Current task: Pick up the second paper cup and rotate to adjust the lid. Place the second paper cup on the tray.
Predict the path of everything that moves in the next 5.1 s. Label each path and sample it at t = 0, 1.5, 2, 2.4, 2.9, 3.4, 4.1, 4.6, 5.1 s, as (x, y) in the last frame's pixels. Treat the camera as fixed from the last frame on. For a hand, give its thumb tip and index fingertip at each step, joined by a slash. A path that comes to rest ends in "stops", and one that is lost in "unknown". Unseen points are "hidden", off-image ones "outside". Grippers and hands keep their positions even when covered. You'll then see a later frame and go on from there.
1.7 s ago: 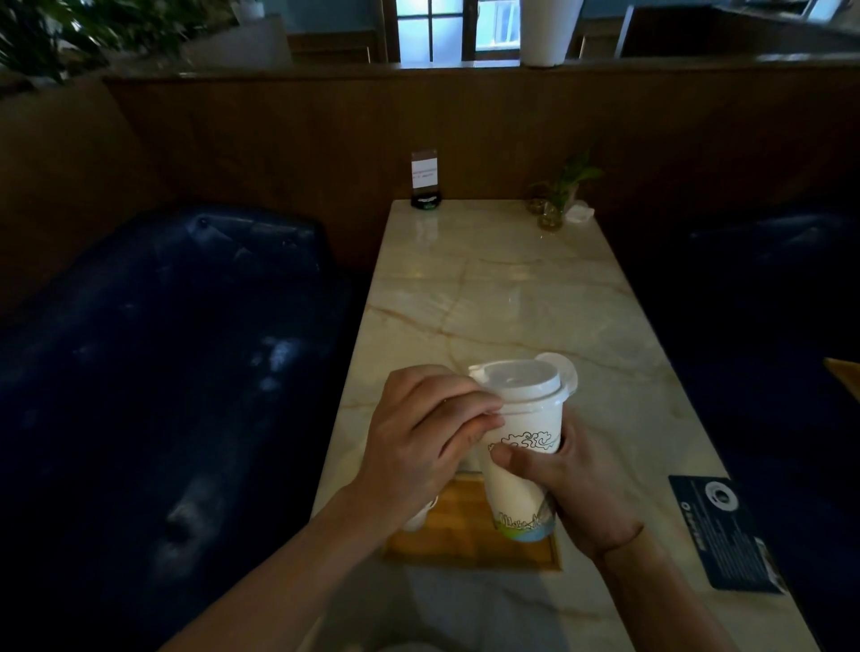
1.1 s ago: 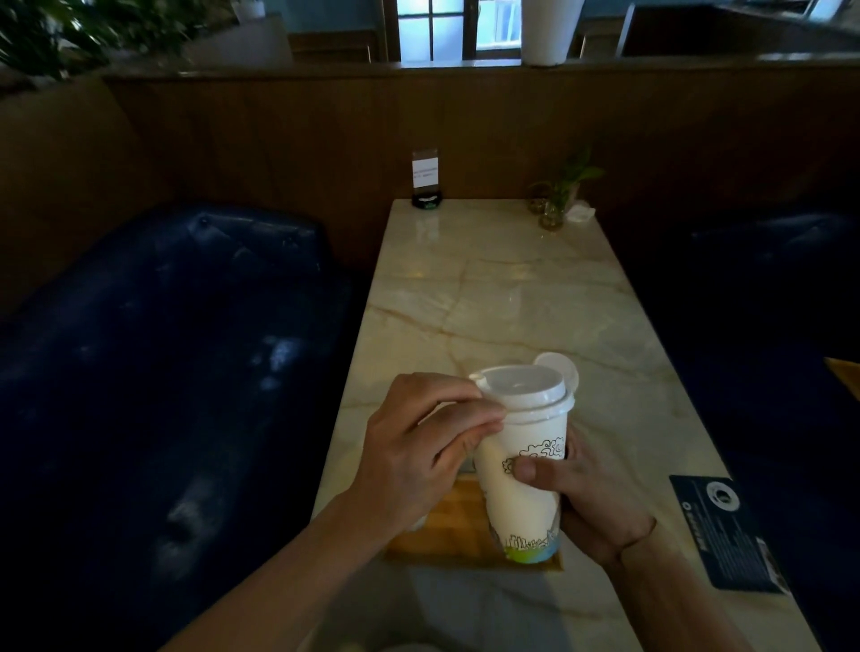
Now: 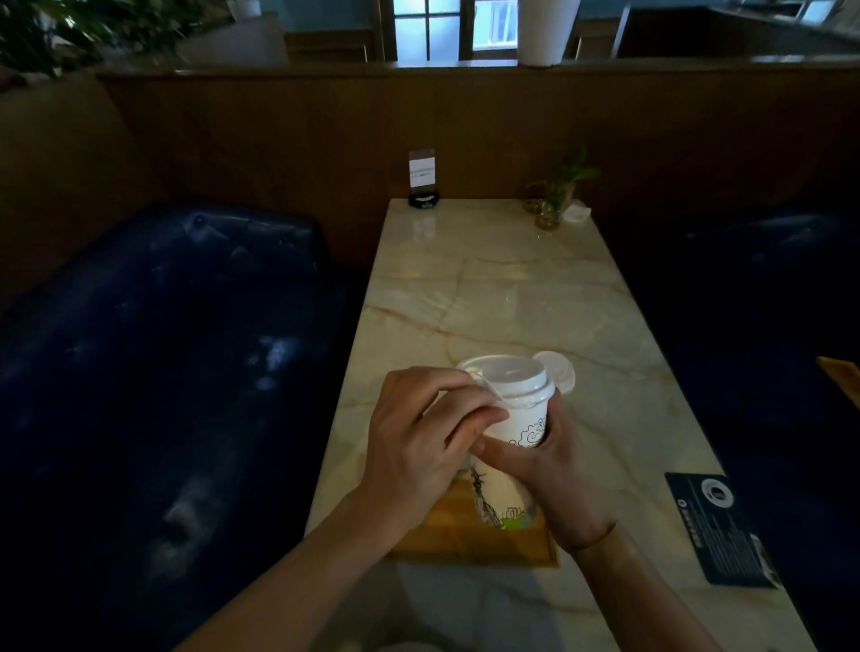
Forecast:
white lidded paper cup with line drawings: (508, 438) (516, 445) (514, 446) (521, 451) (514, 448) (511, 441) (508, 436) (504, 484) (486, 497)
left hand: (501, 402)/(491, 390) (493, 401)/(481, 389) (486, 385)/(489, 378) (504, 383)/(510, 382) (490, 370)/(496, 372) (488, 365)/(497, 365) (491, 449)/(472, 383) (491, 516)/(466, 459) (482, 532)/(455, 484)
right hand: (469, 441)/(498, 385) (497, 451)/(497, 394) (484, 454)/(503, 395) (491, 453)/(512, 395) (488, 438)/(498, 391) (484, 432)/(494, 388) (494, 476)/(505, 409) (504, 536)/(509, 463) (482, 539)/(489, 477)

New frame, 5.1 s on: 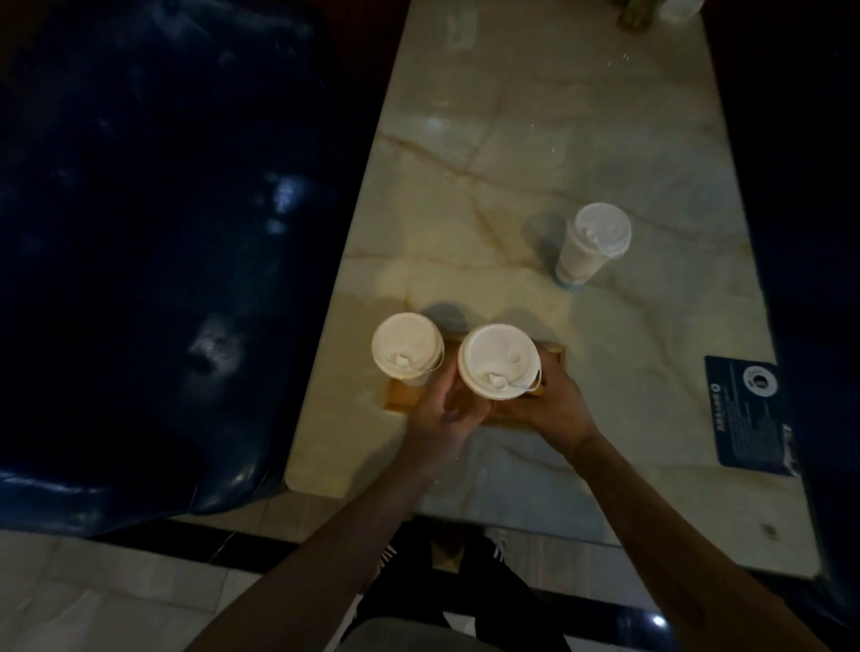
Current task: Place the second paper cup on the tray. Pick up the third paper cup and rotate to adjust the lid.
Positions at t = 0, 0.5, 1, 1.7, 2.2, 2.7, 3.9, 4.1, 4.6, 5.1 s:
white lidded paper cup with line drawings: (497, 368) (486, 372) (483, 363) stops
white lidded paper cup with blue base: (591, 246) (591, 246) (591, 246) (591, 246) (591, 246) (591, 246) (583, 247) (580, 251) (582, 254) (610, 228)
left hand: (488, 402)/(464, 351) (491, 424)/(466, 362) (496, 421)/(466, 355) (496, 420)/(468, 352) (467, 428)/(466, 391) (476, 473)/(476, 443) (588, 260)/(601, 206) (576, 254)/(591, 214) (583, 253)/(594, 221) (633, 209)/(634, 170)
right hand: (487, 409)/(504, 347) (475, 402)/(498, 350) (478, 399)/(494, 344) (477, 398)/(496, 347) (489, 399)/(492, 366) (529, 476)/(535, 441) (602, 302)/(629, 257) (586, 293)/(613, 248) (575, 275)/(605, 239) (619, 246)/(642, 211)

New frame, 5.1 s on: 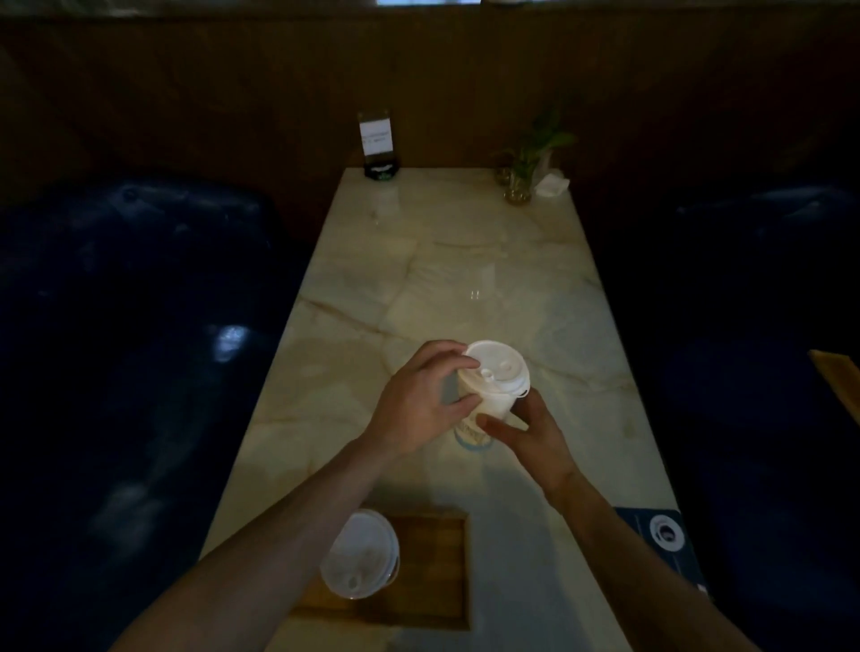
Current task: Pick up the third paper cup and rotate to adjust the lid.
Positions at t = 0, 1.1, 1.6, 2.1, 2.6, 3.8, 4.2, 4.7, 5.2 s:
white lidded paper cup with blue base: (488, 393) (511, 614) outside (536, 628) (531, 611) (519, 595) (520, 594) (514, 560) (534, 613)
left hand: (477, 398)/(473, 362) (476, 536)/(482, 506) (488, 574)/(497, 543) (497, 548)/(494, 517) (475, 536)/(476, 510) (480, 545)/(474, 522) (465, 544)/(461, 526) (506, 545)/(494, 519) (496, 578)/(486, 551)
right hand: (481, 423)/(503, 384) (473, 590)/(520, 512) (490, 644)/(536, 542) (509, 599)/(526, 503) (523, 569)/(504, 505) (484, 610)/(511, 508) (475, 613)/(511, 499) (457, 570)/(522, 476) (493, 635)/(503, 511)

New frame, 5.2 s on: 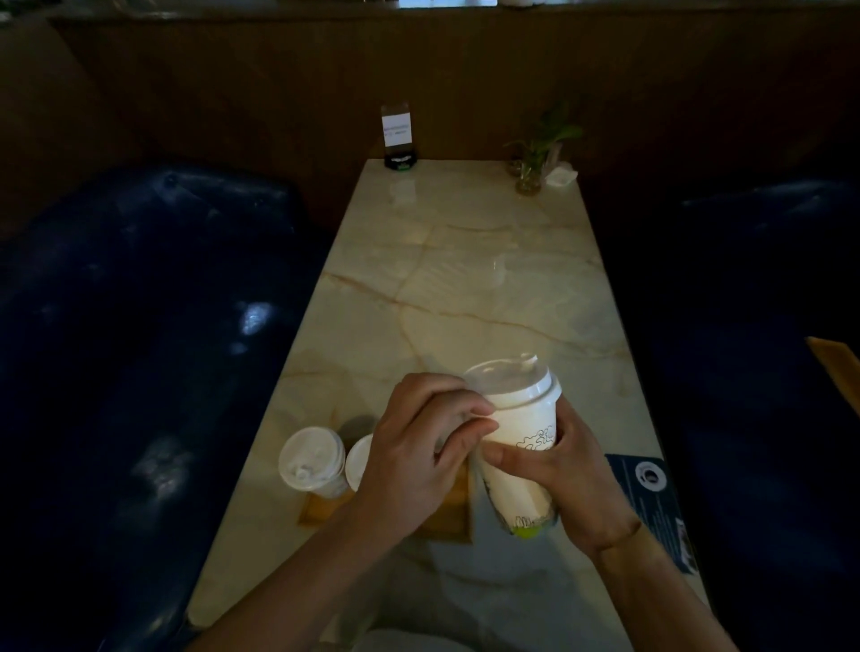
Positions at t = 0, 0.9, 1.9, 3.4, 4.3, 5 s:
white lidded paper cup with blue base: (516, 444) (509, 425) stops
left hand: (489, 414)/(483, 400) (494, 401)/(490, 389) (494, 409)/(486, 399) (504, 388)/(493, 378) (493, 386)/(479, 367) (503, 391)/(487, 378)
right hand: (486, 461)/(498, 395) (467, 435)/(520, 374) (489, 461)/(516, 377) (478, 442)/(522, 381) (472, 454)/(507, 383) (473, 446)/(505, 385)

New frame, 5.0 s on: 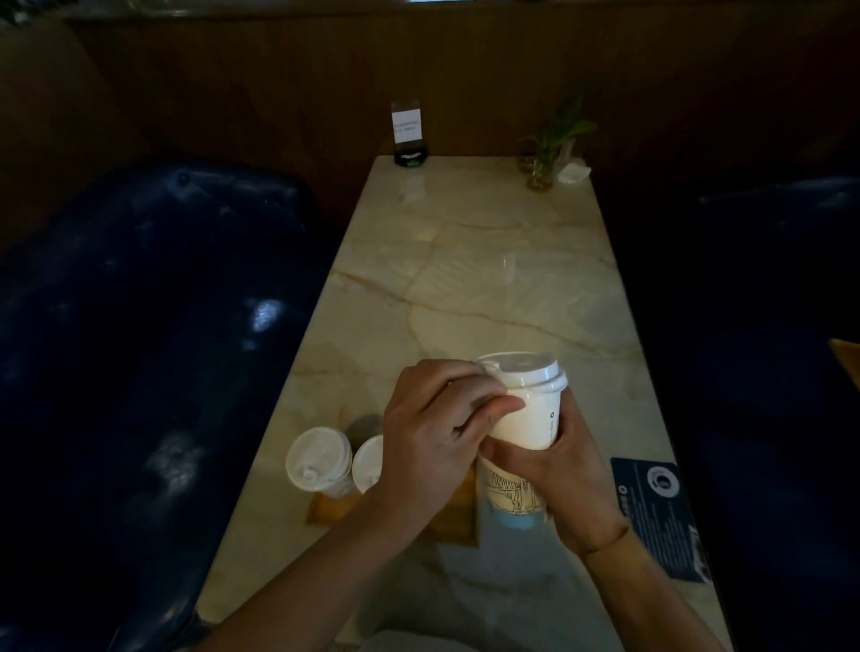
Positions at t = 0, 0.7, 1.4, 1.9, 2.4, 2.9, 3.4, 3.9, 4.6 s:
white lidded paper cup with blue base: (520, 438) (519, 438) (523, 440) (532, 425) (529, 427) (530, 433) (533, 440) (525, 447) (507, 451)
left hand: (511, 398)/(495, 384) (507, 406)/(497, 393) (491, 395)/(483, 385) (507, 371)/(512, 357) (515, 366)/(514, 356) (507, 366)/(510, 362) (504, 375)/(508, 373) (494, 376)/(498, 374) (477, 430)/(469, 384)
right hand: (480, 452)/(513, 390) (479, 450)/(524, 384) (509, 445)/(516, 381) (508, 435)/(531, 366) (497, 439)/(533, 367) (494, 438)/(529, 373) (493, 445)/(537, 383) (489, 449)/(524, 385) (477, 461)/(502, 400)

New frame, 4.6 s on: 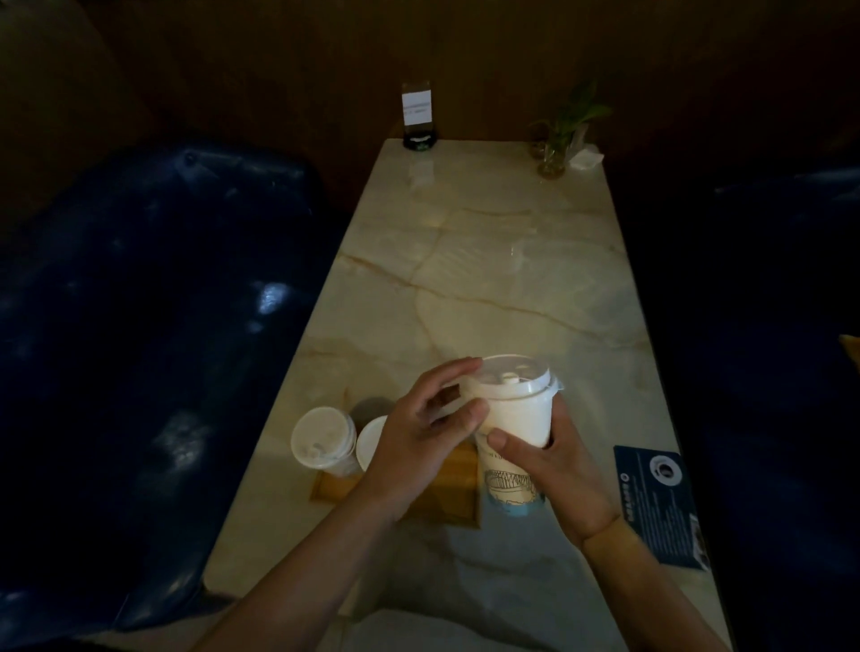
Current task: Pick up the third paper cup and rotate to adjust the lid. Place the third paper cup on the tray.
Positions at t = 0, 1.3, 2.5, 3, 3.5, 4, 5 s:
white lidded paper cup with blue base: (512, 432) (478, 470) (458, 463) stops
left hand: (483, 409)/(476, 364) (476, 524)/(449, 461) (456, 530)/(427, 461) (456, 524)/(429, 461) (451, 525)/(424, 460) (454, 524)/(430, 460) (370, 560)/(373, 532)
right hand: (482, 441)/(508, 382) (467, 516)/(490, 450) (440, 496)/(462, 437) (440, 493)/(463, 440) (434, 491)/(457, 433) (435, 496)/(461, 433) (496, 532)/(496, 500)

